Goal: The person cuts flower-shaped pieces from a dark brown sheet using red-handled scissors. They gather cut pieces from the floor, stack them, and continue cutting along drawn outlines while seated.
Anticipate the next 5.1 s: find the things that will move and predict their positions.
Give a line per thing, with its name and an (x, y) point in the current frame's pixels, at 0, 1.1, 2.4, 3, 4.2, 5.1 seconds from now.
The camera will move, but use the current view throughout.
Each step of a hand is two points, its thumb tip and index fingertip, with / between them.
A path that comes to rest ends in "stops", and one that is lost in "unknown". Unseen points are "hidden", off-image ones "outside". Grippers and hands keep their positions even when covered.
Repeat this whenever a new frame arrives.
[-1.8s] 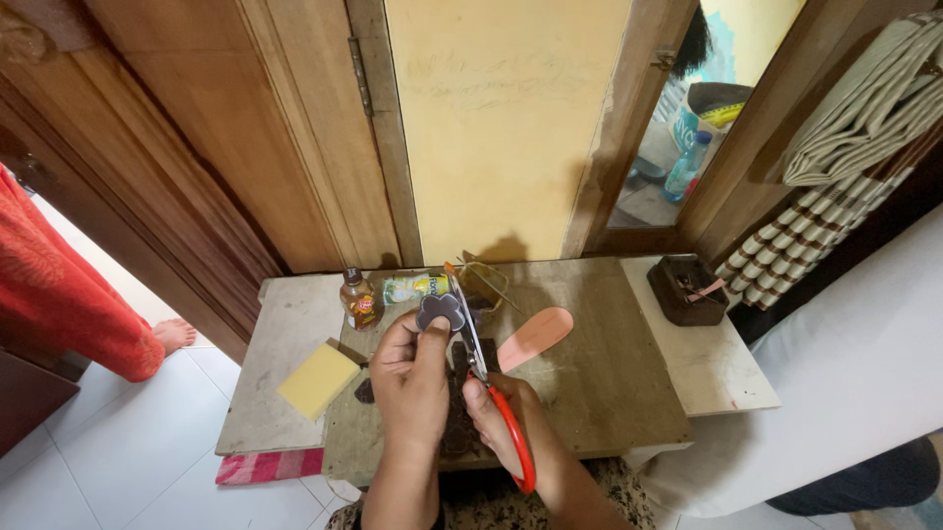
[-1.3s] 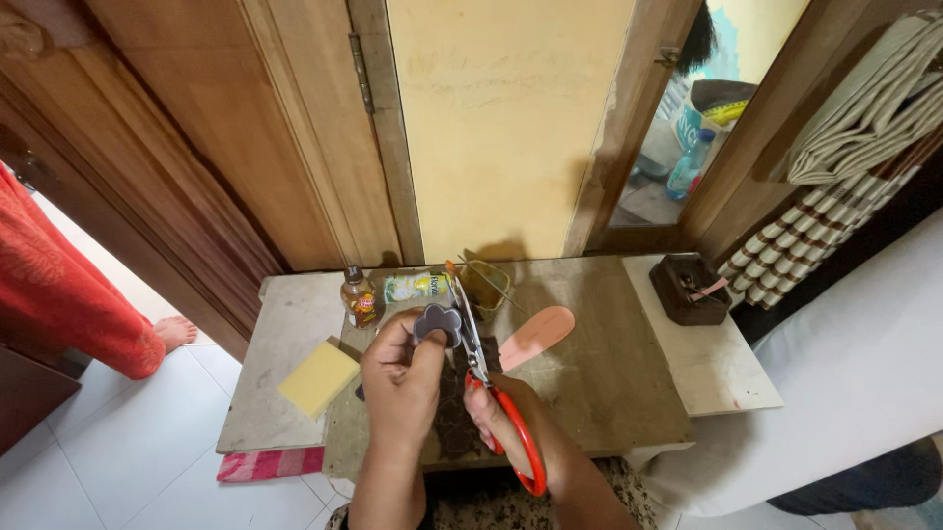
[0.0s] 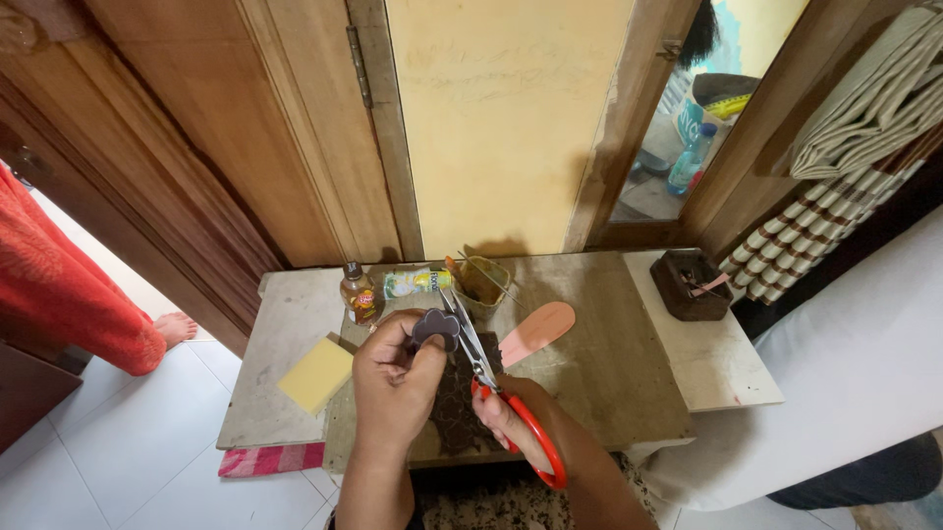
red-handled scissors: (491, 386) (495, 379) (564, 350) (534, 342) (577, 322) (620, 325)
dark brown flower cutout: (435, 328) (425, 326) (324, 390) (305, 387) (309, 398) (309, 398)
dark brown strip with flower outlines: hidden hidden (511, 396) (485, 394) (483, 349) (496, 314)
left hand: (438, 339)/(444, 334) (427, 334)/(430, 334) (332, 374)/(327, 374) (307, 380)/(270, 390) (446, 315)/(467, 311) (471, 321)/(475, 325)
right hand: (485, 397)/(484, 421) (487, 394)/(497, 417) (523, 365)/(540, 367) (494, 366)/(513, 367) (505, 333)/(531, 328) (550, 323)/(574, 321)

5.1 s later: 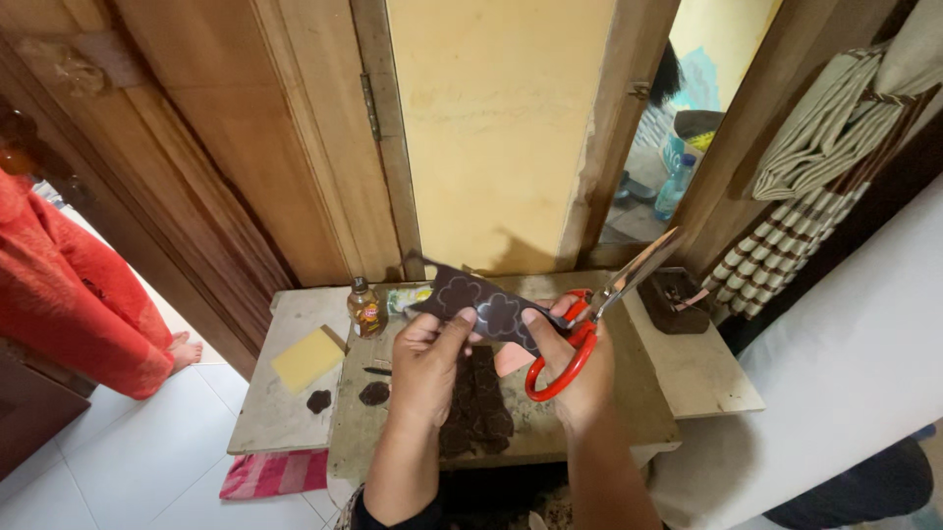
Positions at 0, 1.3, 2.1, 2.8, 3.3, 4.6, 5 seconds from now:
red-handled scissors: (592, 317) (507, 357) (552, 330) (473, 371) (481, 369) (487, 375) (487, 375)
dark brown strip with flower outlines: (486, 308) (382, 327) (476, 357) (436, 345) (448, 344) (432, 343) (436, 349)
left hand: (464, 313)/(468, 317) (441, 311)/(433, 307) (487, 348)/(490, 336) (438, 318)/(446, 322) (443, 315)/(452, 322) (437, 322)/(444, 330) (445, 328)/(452, 338)
right hand: (533, 316)/(554, 315) (476, 356)/(479, 357) (501, 346)/(511, 340) (456, 379)/(446, 378) (469, 369)/(471, 397) (471, 383)/(487, 404) (472, 382)/(483, 402)

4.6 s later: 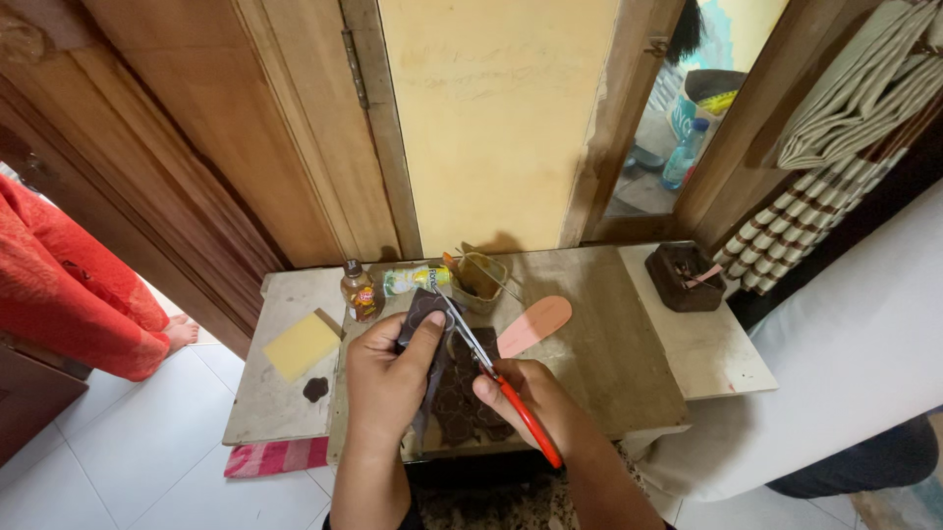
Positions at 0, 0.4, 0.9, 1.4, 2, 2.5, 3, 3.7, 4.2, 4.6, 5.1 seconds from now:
red-handled scissors: (492, 372) (493, 373) (496, 364) (496, 363) (498, 363) (497, 350) (495, 361) (488, 366) (492, 360) stops
dark brown strip with flower outlines: (432, 342) (436, 348) (461, 352) (474, 342) (471, 345) (467, 378) (389, 311) (384, 350) (371, 346) (377, 317) (375, 316)
left hand: (437, 319)/(444, 327) (446, 324)/(453, 334) (455, 315)/(466, 322) (464, 310)/(478, 306) (461, 309)/(475, 307) (472, 318)/(474, 337) (452, 308)/(448, 291) (445, 312)/(450, 310) (436, 305)/(435, 300) (448, 306)/(443, 299) (449, 314)/(444, 306)
right hand: (476, 383)/(493, 404) (477, 382)/(488, 401) (477, 370)/(481, 390) (482, 362)/(480, 388) (485, 364)/(480, 389) (476, 360)/(507, 369) (481, 360)/(480, 390) (479, 368)/(475, 399) (481, 361)/(485, 397) (479, 366)/(477, 388) (483, 370)/(490, 399)

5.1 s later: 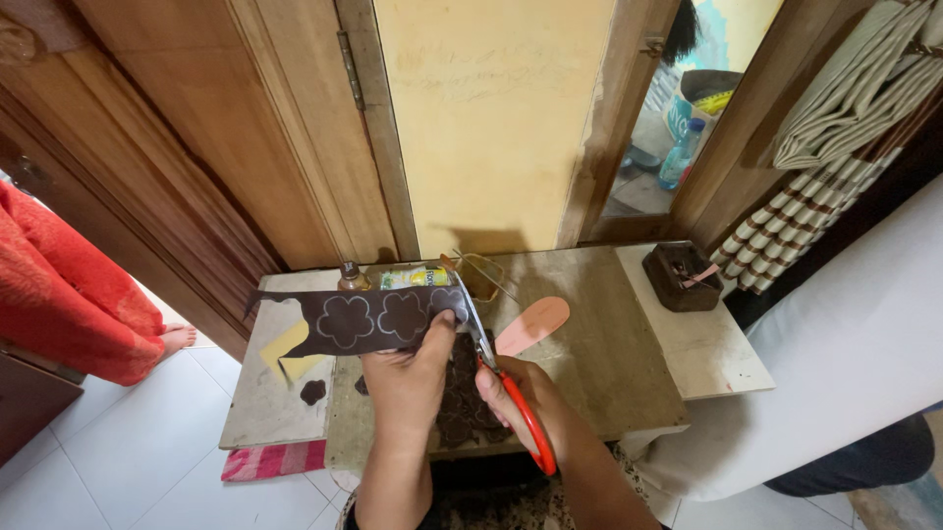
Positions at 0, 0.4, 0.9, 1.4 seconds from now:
right hand: (480, 372)/(488, 401) (481, 380)/(481, 404) (480, 379)/(488, 407) (479, 392)/(476, 400)

